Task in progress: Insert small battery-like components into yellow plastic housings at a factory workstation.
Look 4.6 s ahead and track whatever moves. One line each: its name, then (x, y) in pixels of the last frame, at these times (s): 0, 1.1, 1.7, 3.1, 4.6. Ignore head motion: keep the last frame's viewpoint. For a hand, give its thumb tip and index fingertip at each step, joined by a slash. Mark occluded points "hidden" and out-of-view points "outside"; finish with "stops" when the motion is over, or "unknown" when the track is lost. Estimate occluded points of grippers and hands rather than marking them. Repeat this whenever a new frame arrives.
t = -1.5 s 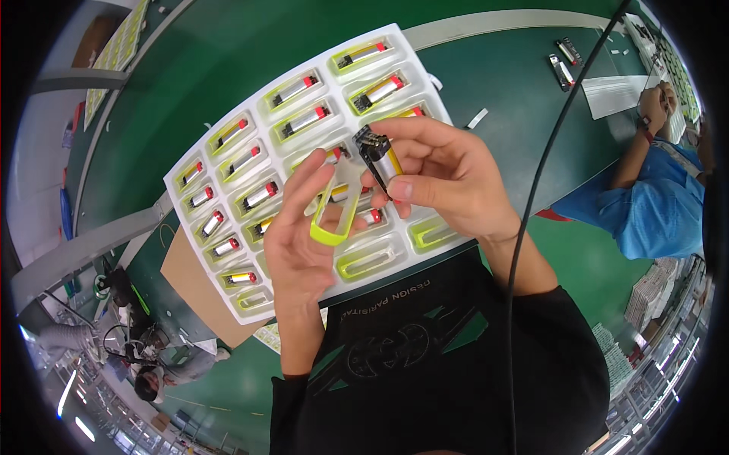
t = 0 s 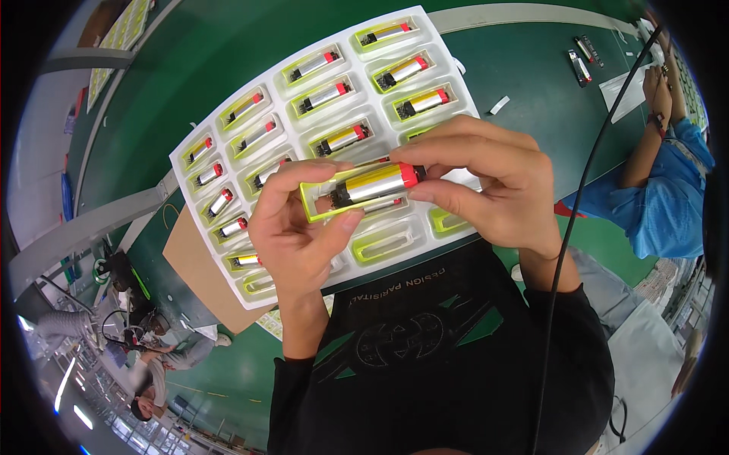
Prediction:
yellow translucent plastic housing: (347, 190) (358, 190) (362, 185) (346, 168) (366, 154)
silver battery component with red end: (374, 184) (374, 190) (370, 182) (352, 160) (377, 146)
left hand: (359, 215)/(324, 167) (359, 218)/(330, 171) (365, 210)/(341, 166) (355, 191)/(326, 158) (370, 183)/(334, 145)
right hand: (419, 191)/(404, 153) (427, 203)/(404, 170) (423, 192)/(388, 156) (375, 148)/(395, 138) (400, 147)/(409, 107)

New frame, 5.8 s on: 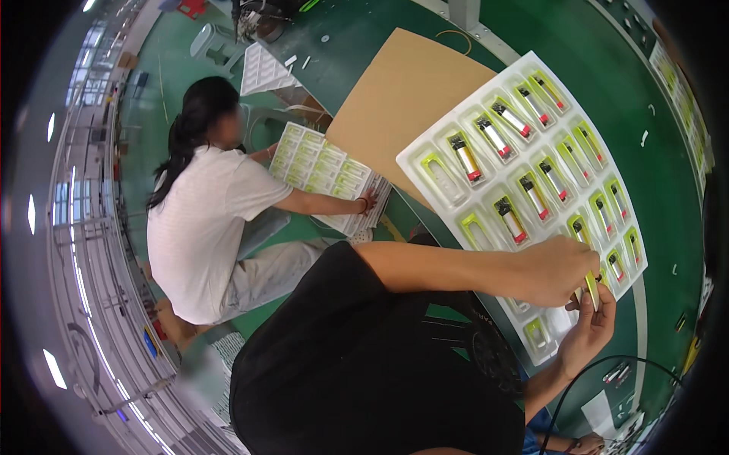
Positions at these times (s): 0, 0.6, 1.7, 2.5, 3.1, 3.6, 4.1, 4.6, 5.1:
yellow translucent plastic housing: (592, 290) (549, 298) (563, 319) stops
red anti-static strap with black cord and clip: hidden (609, 372) (609, 372) (596, 357) (597, 365) (593, 363) (594, 359) (592, 357) (587, 359)
left hand: (580, 284)/(587, 271) (544, 292)/(564, 285) (538, 325)/(552, 326) (400, 266)/(410, 271) (393, 230)/(397, 225) (409, 240)/(418, 235) (405, 244)/(405, 235) (415, 244)/(412, 238) (432, 282)/(451, 278)
right hand: (590, 294)/(594, 282) (544, 310)/(563, 297) (588, 354)/(595, 351) (548, 360)/(560, 353) (586, 339)/(590, 342) (584, 337)/(589, 339) (588, 345)/(591, 346) (581, 353)/(588, 354) (567, 342)/(583, 341)

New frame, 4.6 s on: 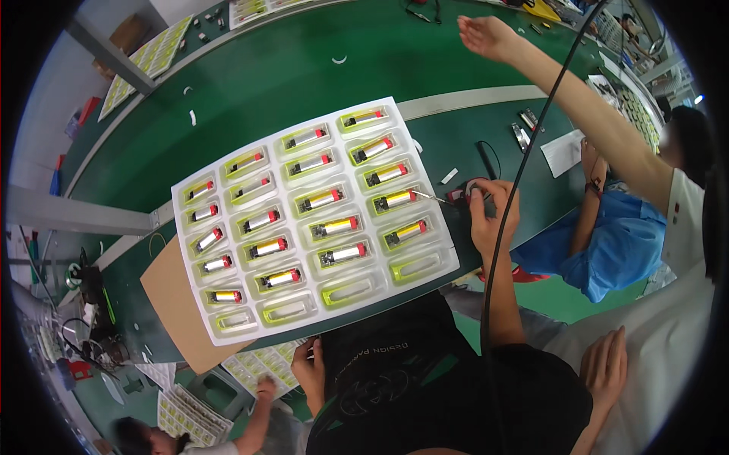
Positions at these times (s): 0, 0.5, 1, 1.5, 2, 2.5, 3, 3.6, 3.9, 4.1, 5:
red anti-static strap with black cord and clip: (465, 197) (469, 200) (480, 175) (499, 157) (506, 141) (533, 134) (485, 159) (494, 194) (472, 170) (455, 173) (247, 119)
left hand: (315, 342)/(312, 341) (289, 380)/(290, 365) (389, 263)/(393, 238) (452, 155)/(441, 127) (451, 155)/(454, 149) (354, 95)/(363, 92) (453, 193)/(438, 167) (481, 237)/(477, 208) (518, 275)/(527, 241) (515, 294)/(524, 271) (175, 128)/(190, 116)
right hand: (474, 196)/(477, 186) (458, 211)/(460, 192) (481, 163)/(477, 159) (496, 153)/(477, 145) (456, 174)/(461, 164) (480, 172)/(491, 149) (465, 187)/(458, 163) (504, 194)/(501, 186) (459, 169)/(456, 159) (483, 138)/(471, 127) (320, 146)/(319, 125)

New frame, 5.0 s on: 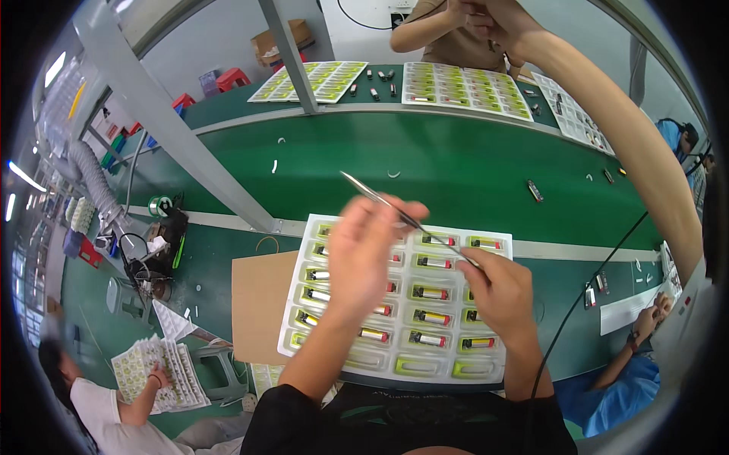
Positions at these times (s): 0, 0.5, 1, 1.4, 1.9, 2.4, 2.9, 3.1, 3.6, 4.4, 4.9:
red anti-static strap with black cord and clip: (469, 259) (506, 269) (535, 290) (504, 206) (527, 290) (519, 274) (516, 245) (507, 230) (503, 227) (509, 221) (494, 223)
left hand: (389, 210)/(400, 207) (340, 131)/(360, 118) (525, 163)/(527, 163) (518, 195)/(518, 195) (304, 284)/(307, 280) (231, 330)/(227, 327) (233, 326)/(234, 324) (234, 327)/(234, 324) (235, 326)/(234, 324) (229, 321)/(230, 317) (392, 309)/(391, 310)
right hand: (463, 267)/(469, 254) (516, 281)/(517, 270) (550, 225)/(550, 204) (526, 194)/(520, 178) (556, 119)/(545, 117) outside outside outside outside (511, 16)/(509, 14) (536, 283)/(532, 278)

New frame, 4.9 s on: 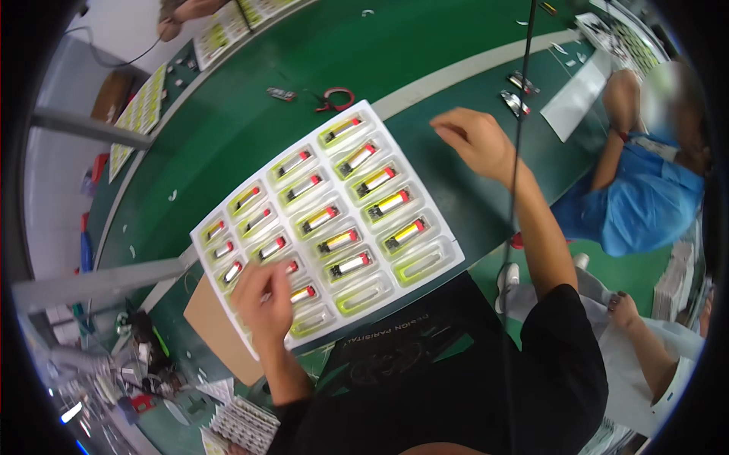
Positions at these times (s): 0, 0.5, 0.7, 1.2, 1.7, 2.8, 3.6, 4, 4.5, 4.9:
red anti-static strap with black cord and clip: (336, 100) (307, 108) (290, 148) (270, 185) (258, 230) (267, 279) (301, 250) (291, 263) (225, 232) (175, 213)
silver battery component with red end: (281, 94) (281, 94) (281, 94) (281, 94) (281, 94) (281, 94) (281, 94) (281, 94) (196, 159) (199, 155)
left hand: (280, 269)/(281, 271) (298, 226)/(297, 216) (288, 193)/(288, 175) (287, 179)/(305, 189) (236, 192)/(273, 154) (326, 181)/(294, 130) (342, 189)/(333, 180) (340, 184)/(334, 173) (236, 146)/(232, 146) (202, 157)/(201, 167)
right hand: (436, 128)/(430, 125) (311, 105)/(318, 113) (293, 131)/(297, 151) (305, 203)/(291, 180) (339, 261)/(335, 255) (307, 340)/(281, 314) (309, 256)/(283, 250) (294, 275)/(277, 258) (341, 222)/(331, 201) (445, 207)/(440, 197)

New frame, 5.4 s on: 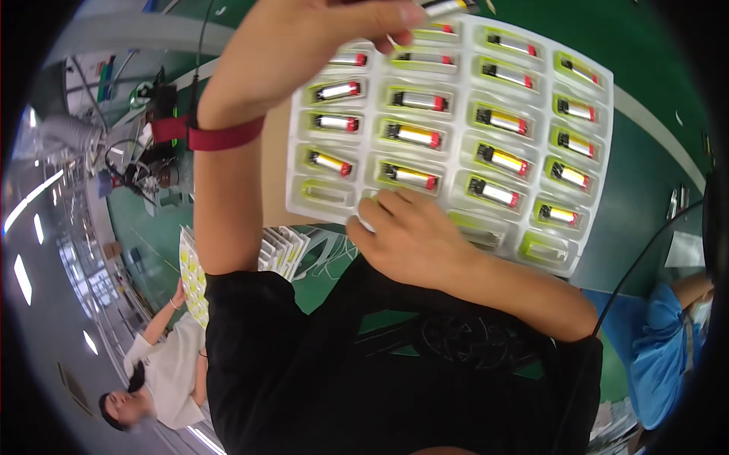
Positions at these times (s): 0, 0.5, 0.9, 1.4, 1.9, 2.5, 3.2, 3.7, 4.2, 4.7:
red anti-static strap with black cord and clip: (211, 133) (252, 189) (303, 203) (341, 239) (354, 244) (354, 209) (345, 208) (359, 234) (363, 239) (369, 234)
yellow translucent plastic housing: (326, 193) (381, 172) (499, 177) (543, 180) (460, 130) (484, 112) (506, 96) (542, 156) (544, 161) (533, 149)
silver battery component with red end: (442, 9) (299, 84) (501, 99) (598, 98) (687, 185) (707, 227) (673, 138) (685, 213) (648, 189) (617, 161)
left hand: (417, 5)/outside (370, 57)/(386, 42) (479, 108)/(482, 92) (507, 186)/(557, 152) (524, 158)/(525, 99) (547, 162)/(564, 96) (529, 117)/(531, 48) (527, 203)/(530, 102) (531, 186)/(539, 127) (522, 175)/(517, 120)
right hand: (381, 235)/(382, 226) (417, 190)/(410, 161) (509, 110)/(494, 92) (559, 99)/(542, 87) (587, 165)/(588, 121) (584, 206)/(595, 122) (569, 155)/(589, 105) (570, 206)/(599, 161) (568, 204)/(587, 160) (558, 167)/(574, 143)

